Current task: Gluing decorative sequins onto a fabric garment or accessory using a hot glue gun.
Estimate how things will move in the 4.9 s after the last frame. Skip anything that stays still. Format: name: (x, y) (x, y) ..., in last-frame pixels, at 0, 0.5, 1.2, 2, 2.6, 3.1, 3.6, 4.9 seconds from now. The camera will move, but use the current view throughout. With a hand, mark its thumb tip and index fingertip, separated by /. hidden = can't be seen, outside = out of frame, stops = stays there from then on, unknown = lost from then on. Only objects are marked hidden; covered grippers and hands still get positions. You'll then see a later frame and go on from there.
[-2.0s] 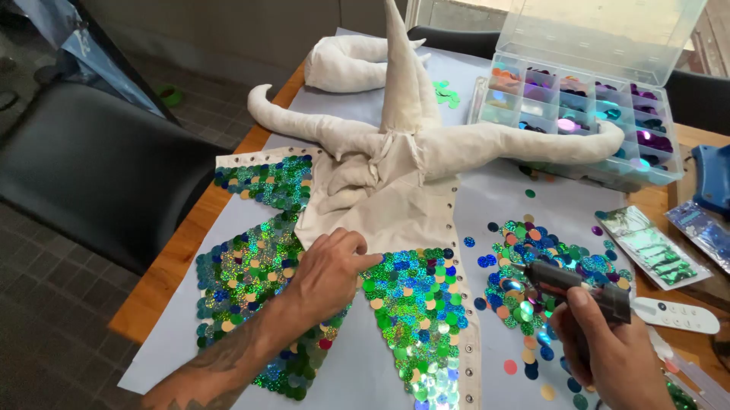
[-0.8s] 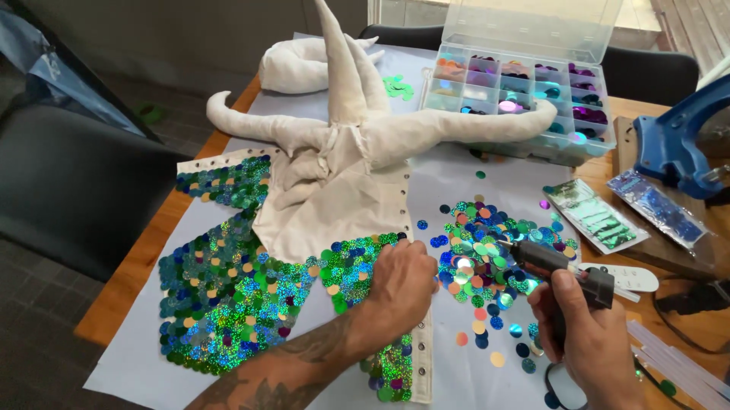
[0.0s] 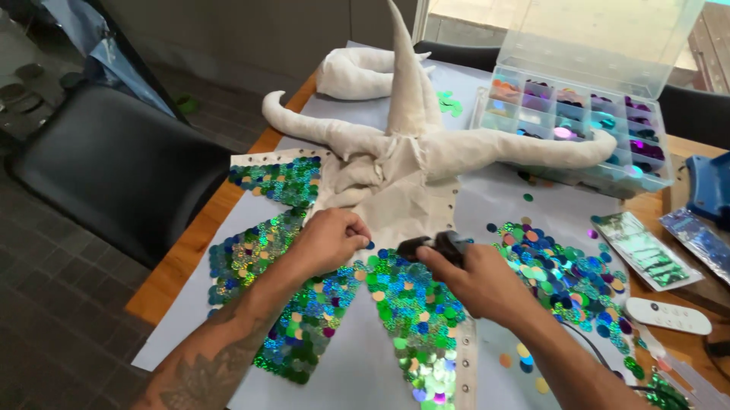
black hot glue gun: (436, 247) (413, 235) (433, 238) (513, 271) (593, 288) (634, 313) (694, 331) (540, 261)
left hand: (366, 240)/(364, 237) (371, 242)/(369, 238) (373, 247)/(369, 244) (372, 249)/(370, 246) (352, 248)/(364, 236) (354, 272)/(376, 248) (480, 297)/(480, 288) (434, 224)/(432, 222)
right hand: (423, 255)/(448, 278) (399, 243)/(436, 264) (425, 242)/(445, 271) (501, 267)/(506, 311) (607, 296)/(560, 302) (653, 327)/(593, 322) (722, 349)/(647, 345) (526, 275)/(523, 288)

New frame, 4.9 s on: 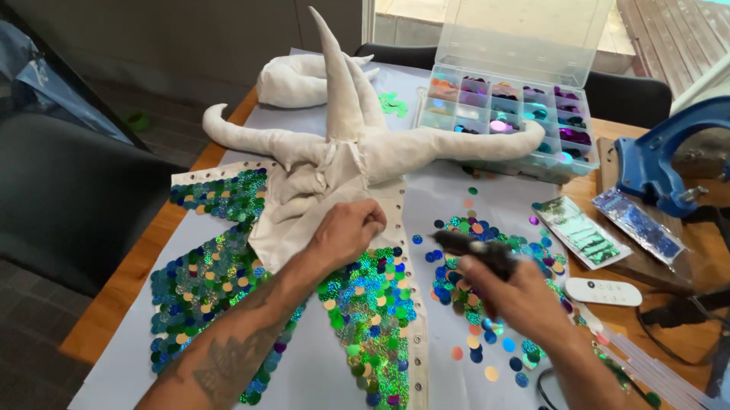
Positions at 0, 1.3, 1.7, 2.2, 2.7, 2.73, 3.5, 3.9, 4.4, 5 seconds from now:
black hot glue gun: (479, 252) (448, 234) (431, 225) (428, 227) (440, 226) (442, 227) (500, 255) (512, 254) (556, 284) (573, 279)
left hand: (379, 225)/(379, 222) (385, 229)/(384, 228) (380, 228)/(384, 220) (383, 229)/(382, 228) (388, 236)/(386, 236) (388, 237)/(386, 237) (389, 240)/(385, 241) (391, 235)/(381, 232) (368, 244)/(393, 244) (409, 244)/(431, 238)
right hand: (466, 266)/(467, 279) (437, 242)/(456, 266) (419, 230)/(440, 250) (415, 234)/(454, 265) (424, 232)/(441, 251) (430, 232)/(445, 253) (485, 253)/(485, 286) (503, 256)/(507, 292) (549, 283)/(533, 304) (568, 284)/(549, 299)

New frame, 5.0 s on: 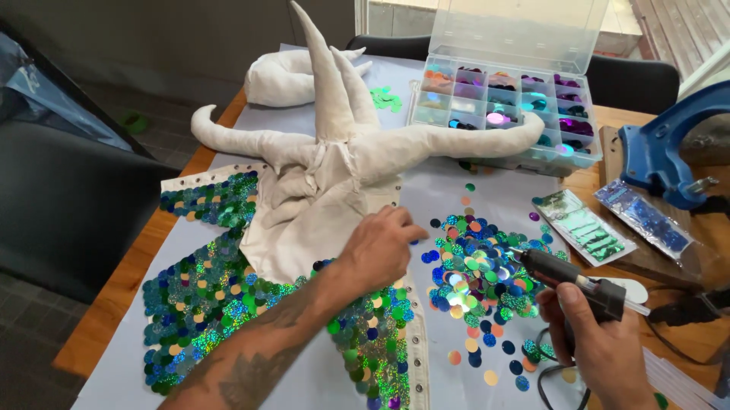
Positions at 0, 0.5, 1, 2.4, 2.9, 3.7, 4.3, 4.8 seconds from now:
black hot glue gun: (573, 281) (569, 282) (537, 278) (405, 235) (409, 234) (451, 243) (497, 277) (501, 278)
green sequin: hidden hidden (431, 230) (356, 237) (369, 237) (384, 243) stops
left hand: (403, 247)/(426, 240) (418, 229)/(428, 222) (424, 236)/(429, 227) (354, 236)/(354, 229) (365, 237)/(364, 232) (372, 242)/(370, 242) stops
right hand: (567, 286)/(548, 302) (564, 287)/(546, 304) (527, 286)/(516, 301) (390, 243)/(419, 258) (394, 244)/(432, 261) (443, 246)/(451, 272) (484, 277)/(475, 295) (490, 278)/(491, 305)

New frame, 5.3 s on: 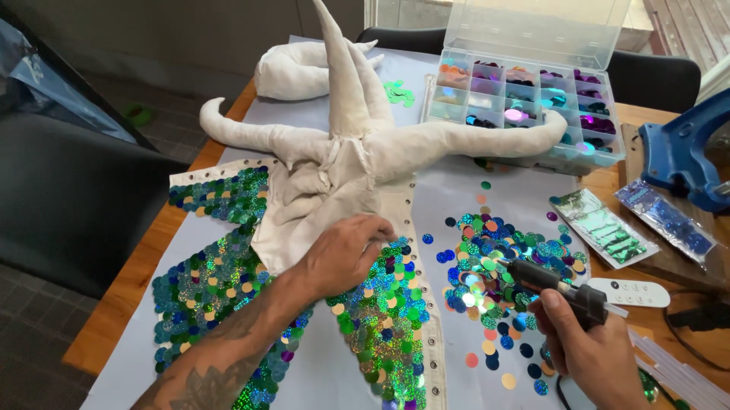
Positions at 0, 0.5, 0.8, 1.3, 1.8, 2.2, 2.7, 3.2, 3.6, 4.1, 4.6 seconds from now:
black hot glue gun: (559, 288) (557, 288) (575, 283) (596, 279) (590, 280) (580, 279) (511, 266) (413, 232) (412, 232) (442, 232) (512, 277)
blue-green sequin: hidden hidden hidden hidden hidden hidden (419, 213) (344, 228) (365, 236) (381, 241) hidden
left hand: (379, 245)/(387, 233) (363, 268)/(388, 245) (368, 259)/(389, 231) (469, 262)/(477, 252) (478, 267)/(490, 258) (488, 271)/(488, 266) (415, 217)/(415, 211) (358, 236)/(354, 230) (361, 238)/(362, 233) (374, 239)/(376, 234) (381, 247)/(378, 244)
right hand: (546, 288)/(540, 315) (546, 288)/(544, 319) (567, 286)/(546, 299) (589, 284)/(564, 275) (582, 286)/(555, 291) (571, 284)/(547, 296) (495, 271)/(502, 293) (398, 239)/(433, 263) (398, 242)/(444, 263) (432, 235)/(446, 260) (500, 279)/(506, 305)

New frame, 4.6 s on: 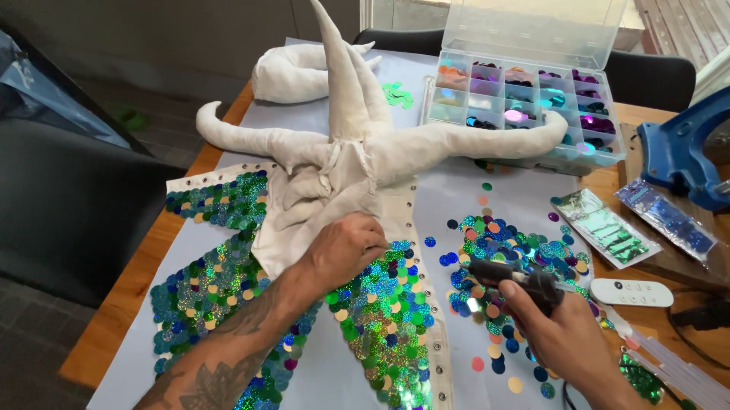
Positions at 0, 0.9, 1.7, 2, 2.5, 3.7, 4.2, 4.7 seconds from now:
black hot glue gun: (516, 280) (626, 296) (596, 300) (597, 298) (568, 294) (403, 233) (436, 233) (511, 282)
blue sequin: hidden hidden hidden (447, 255) hidden (368, 239) (376, 244) hidden
left hand: (382, 252)/(380, 249) (376, 251)/(397, 241) (434, 246)/(437, 242) (442, 269)/(442, 249) (432, 249)/(431, 242) (362, 237)/(361, 233) (370, 243)/(367, 240) (372, 244)/(368, 239)
right hand: (504, 283)/(510, 309) (626, 303)/(591, 317) (593, 307)/(568, 320) (594, 306)/(570, 324) (559, 300)/(545, 321) (391, 242)/(432, 262) (429, 237)/(439, 246) (498, 282)/(501, 314)

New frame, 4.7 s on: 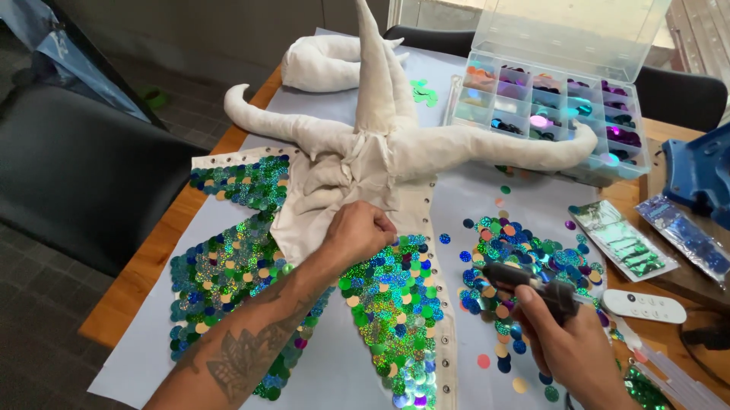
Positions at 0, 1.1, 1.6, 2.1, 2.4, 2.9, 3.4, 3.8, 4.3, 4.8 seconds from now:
black hot glue gun: (533, 287) (581, 310) (599, 308) (565, 295) (462, 251) (420, 232) (421, 234) (488, 257) (533, 290) (588, 306)
left hand: (392, 239)/(388, 234) (377, 250)/(397, 247) (476, 283)/(479, 267) (467, 280)/(464, 277) (381, 231)/(381, 225) (376, 237)/(374, 235) (379, 236)/(377, 233) (384, 241)/(381, 237) (380, 239)/(372, 236) (364, 248)/(388, 245)
right hand: (520, 285)/(520, 318) (576, 312)/(555, 326) (595, 312)/(569, 328) (557, 299)/(544, 324) (452, 257)/(462, 280) (406, 239)/(441, 267) (408, 240)/(444, 266) (480, 260)/(489, 292) (521, 289)/(523, 322) (582, 305)/(564, 331)

